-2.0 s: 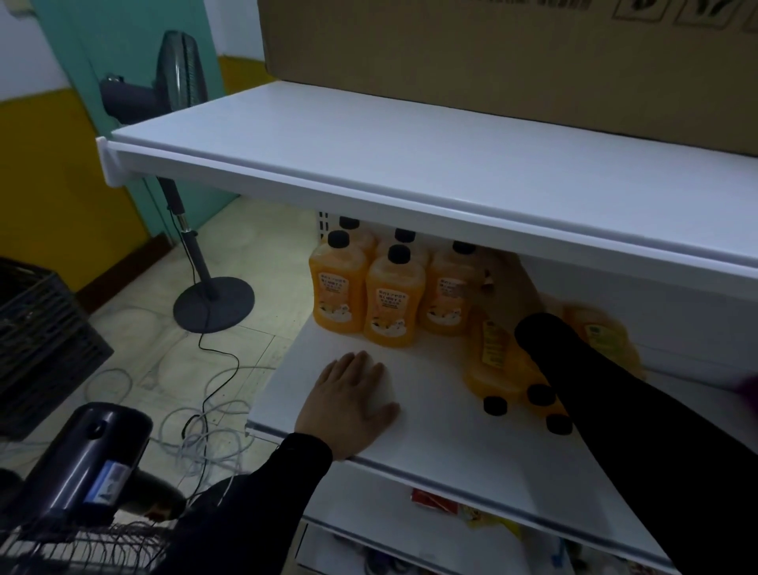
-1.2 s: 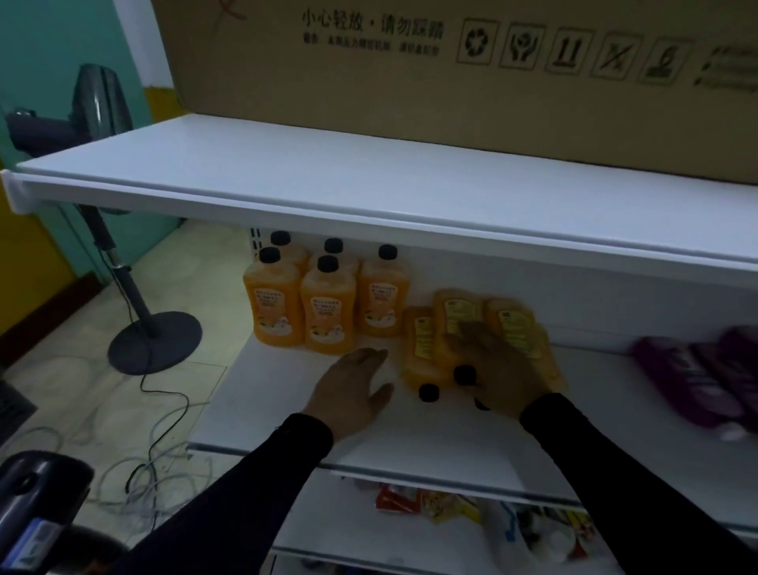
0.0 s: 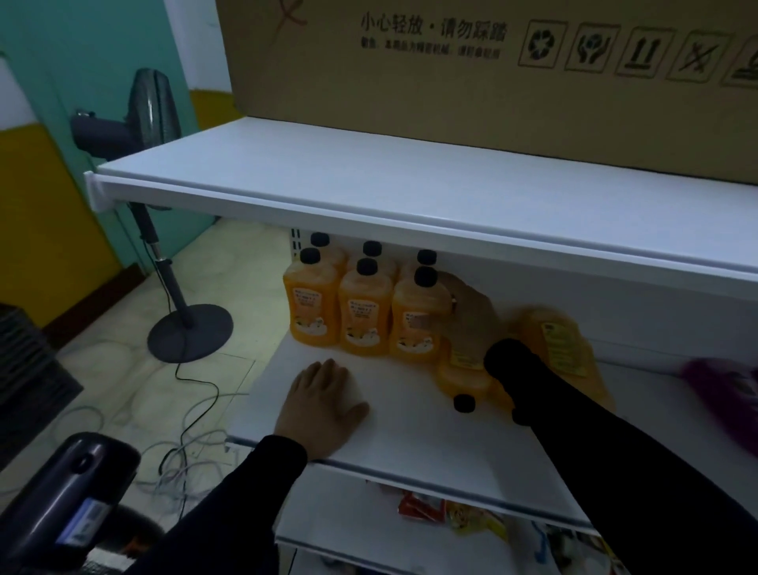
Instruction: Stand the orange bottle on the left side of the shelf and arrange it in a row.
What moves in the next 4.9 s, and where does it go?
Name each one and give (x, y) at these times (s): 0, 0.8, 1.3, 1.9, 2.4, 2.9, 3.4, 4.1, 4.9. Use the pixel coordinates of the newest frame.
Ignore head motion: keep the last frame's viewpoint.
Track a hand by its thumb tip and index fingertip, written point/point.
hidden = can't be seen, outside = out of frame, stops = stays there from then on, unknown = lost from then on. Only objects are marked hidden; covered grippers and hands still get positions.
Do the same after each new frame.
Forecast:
orange bottle with black cap: (463, 371) (462, 358) (481, 358) (492, 341) (501, 314) (482, 309) (494, 286) stops
orange bottle with black cap: (559, 349) (559, 349) (559, 349) (559, 349) (559, 349) (559, 349) (559, 349) (625, 371) (549, 336)
left hand: (366, 399)/(340, 360) (365, 398)/(341, 360) (447, 397)/(439, 344) (465, 389)/(449, 344) (430, 415)/(401, 371) (432, 416)/(402, 369) (430, 416)/(401, 369) (523, 391)/(516, 340) (469, 386)/(437, 343)
right hand: (410, 316)/(425, 270) (441, 378)/(463, 320) (480, 398)/(467, 354) (484, 344)/(486, 294) (491, 313)/(497, 284) (477, 307)/(490, 284) (489, 307)/(503, 273) (573, 397)/(566, 348) (508, 329)/(510, 283)

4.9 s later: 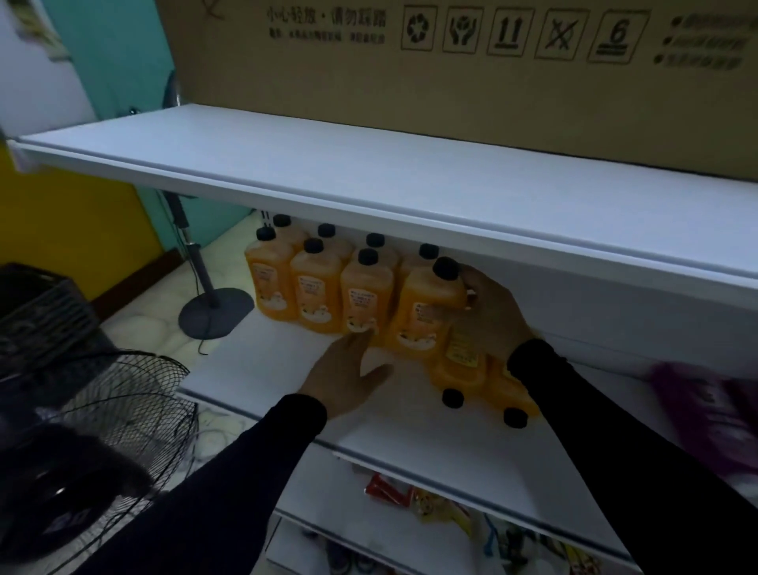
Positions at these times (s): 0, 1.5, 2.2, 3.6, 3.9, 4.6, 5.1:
orange bottle with black cap: (459, 362) (463, 356) (498, 371) (473, 308) (473, 306) (476, 275) (476, 275)
orange bottle with black cap: (512, 389) (512, 389) (512, 389) (512, 389) (512, 389) (527, 372) (510, 367)
left hand: (394, 363)/(376, 322) (374, 397)/(364, 353) (480, 387)/(474, 340) (433, 401)/(405, 356) (434, 400)/(405, 356) (451, 400)/(446, 361) (507, 391)/(507, 357)
right hand: (423, 307)/(436, 265) (446, 393)/(465, 338) (507, 393)/(502, 349) (472, 320)/(490, 279) (471, 320)/(495, 275) (509, 413)/(540, 373) (503, 358)/(519, 324)

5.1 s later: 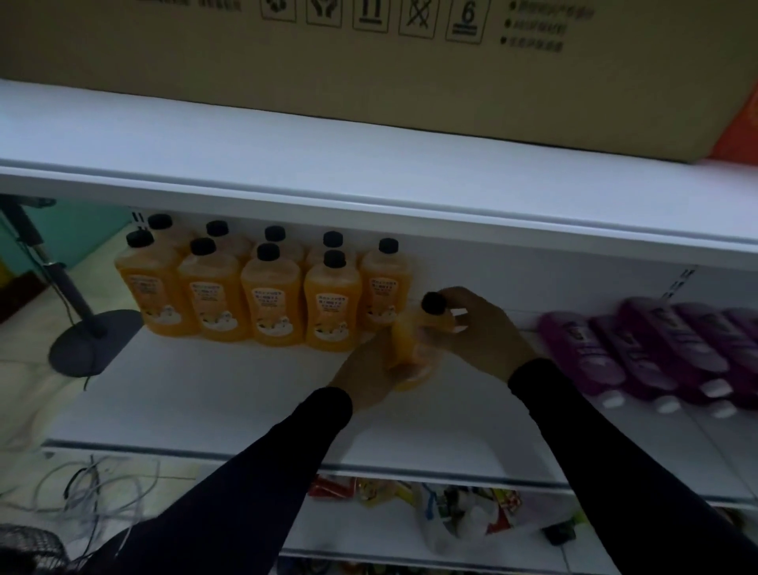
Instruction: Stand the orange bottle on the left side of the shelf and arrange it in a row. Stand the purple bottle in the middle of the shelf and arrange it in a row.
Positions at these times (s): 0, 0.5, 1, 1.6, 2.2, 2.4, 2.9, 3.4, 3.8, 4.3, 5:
orange bottle with black cap: (419, 340) (400, 324) (384, 306) stops
purple bottle with white cap: (582, 356) (582, 356) (582, 356) (582, 356) (582, 356) (582, 356) (582, 356) (582, 356) (577, 351) (569, 391) (544, 351)
left hand: (424, 364)/(420, 332) (344, 382)/(324, 346) (336, 389)/(314, 352) (335, 388)/(313, 351) (336, 387)/(314, 350) (349, 380)/(336, 344) (464, 374)/(456, 339) (583, 379)/(564, 344) (571, 382)/(549, 348) (575, 409)/(544, 355) (559, 386)/(523, 344)
right hand: (415, 334)/(425, 299) (388, 350)/(417, 280) (375, 330)/(409, 268) (371, 331)/(424, 273) (375, 338)/(397, 302) (403, 336)/(435, 298) (553, 406)/(585, 371) (605, 395)/(618, 360) (577, 385)/(589, 346) (588, 407)/(584, 366) (553, 358)/(567, 303)

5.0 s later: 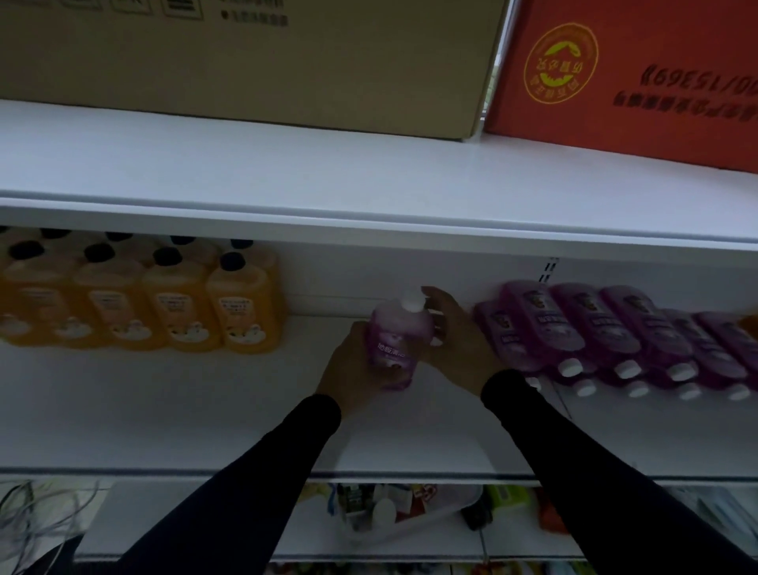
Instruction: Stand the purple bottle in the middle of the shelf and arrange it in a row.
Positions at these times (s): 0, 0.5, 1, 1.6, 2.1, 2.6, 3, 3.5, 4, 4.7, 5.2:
purple bottle with white cap: (398, 340) (389, 309) (387, 293) (401, 277) stops
purple bottle with white cap: (541, 324) (541, 324) (541, 324) (541, 324) (536, 314) (519, 333) (446, 347) (422, 356) (420, 344) (389, 316) (389, 316)
left hand: (410, 375)/(381, 334) (367, 388)/(339, 349) (367, 389)/(339, 347) (398, 372)/(373, 332) (481, 373)/(448, 332) (494, 377)/(462, 321) (454, 381)/(436, 347) (437, 394)/(418, 340) (426, 374)/(404, 334) (362, 399)/(329, 359) (364, 398)/(332, 361)
right hand: (398, 347)/(416, 291) (391, 321)/(406, 271) (390, 304)/(406, 264) (476, 320)/(483, 303) (517, 353)/(540, 304) (533, 364)/(530, 326) (445, 365)/(447, 318) (424, 346)/(422, 308) (414, 366)/(424, 311) (392, 333)/(413, 279) (418, 337)/(438, 297)

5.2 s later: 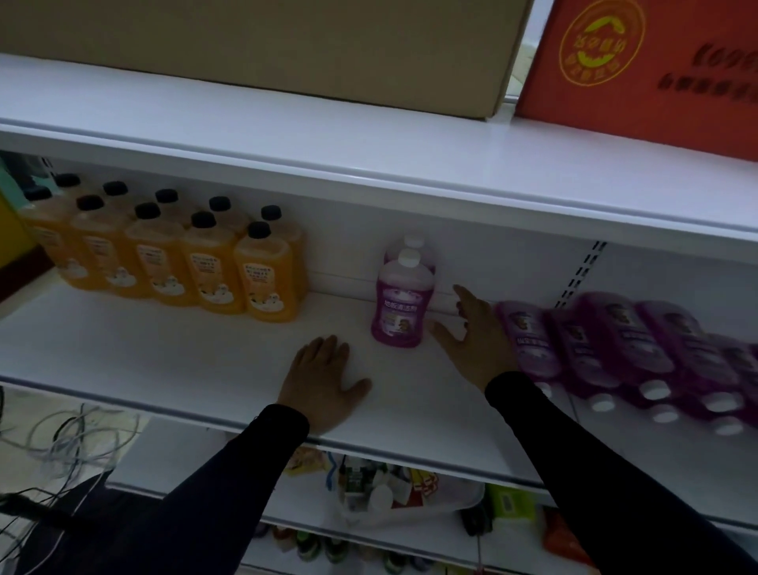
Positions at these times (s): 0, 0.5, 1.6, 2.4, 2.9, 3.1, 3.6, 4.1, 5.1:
purple bottle with white cap: (528, 341) (525, 342) (505, 352) (473, 294) (465, 287) (465, 288) (476, 270) stops
purple bottle with white cap: (625, 340) (625, 340) (625, 340) (625, 340) (625, 340) (625, 340) (625, 340) (617, 332) (534, 355)
left hand: (368, 377)/(344, 339) (466, 383)/(451, 342) (497, 388)/(470, 340) (409, 390)/(372, 345) (409, 389)/(373, 344) (409, 389)/(373, 344) (433, 386)/(409, 346) (531, 381)/(513, 337) (527, 409)/(510, 357)
right hand: (429, 326)/(455, 289) (500, 373)/(516, 335) (486, 374)/(501, 322) (453, 321)/(479, 293) (451, 315)/(477, 292) (450, 315)/(475, 294) (527, 333)/(544, 319) (609, 350)/(645, 332) (541, 384)/(556, 303)

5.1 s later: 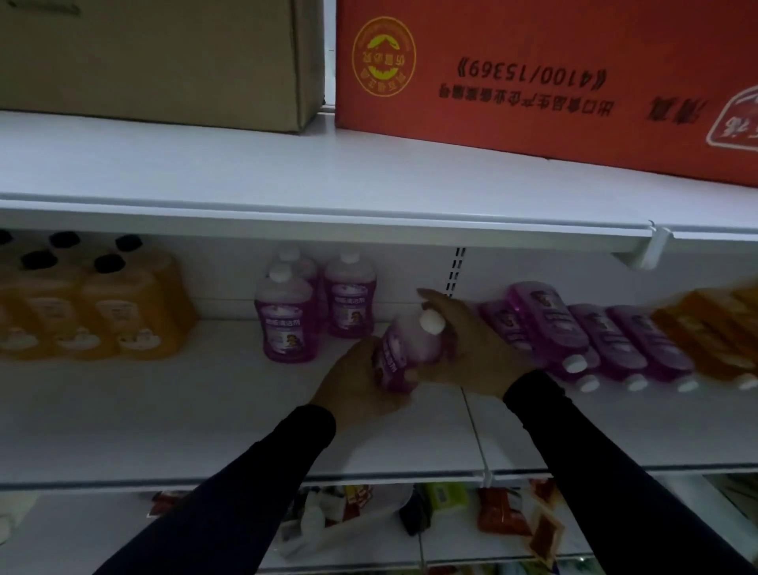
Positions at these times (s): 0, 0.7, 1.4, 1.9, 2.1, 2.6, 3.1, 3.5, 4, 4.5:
purple bottle with white cap: (410, 349) (363, 337) (348, 316) stops
purple bottle with white cap: (503, 326) (503, 326) (503, 326) (503, 326) (459, 337) (486, 382) (488, 360) (449, 355) (402, 300) (402, 295)
left hand: (410, 402)/(394, 355) (324, 407)/(292, 367) (321, 408)/(289, 366) (350, 397)/(335, 361) (391, 390)/(377, 353) (446, 389)/(425, 331) (450, 387)/(420, 356) (379, 398)/(344, 356) (372, 405)/(338, 366) (373, 404)/(339, 363)
right hand: (407, 377)/(412, 298) (354, 359)/(375, 292) (341, 336)/(371, 275) (436, 342)/(471, 316) (445, 368)/(471, 330) (455, 408)/(463, 372) (436, 363)/(441, 313) (420, 387)/(442, 334) (396, 329)/(422, 302) (398, 322)/(425, 299)

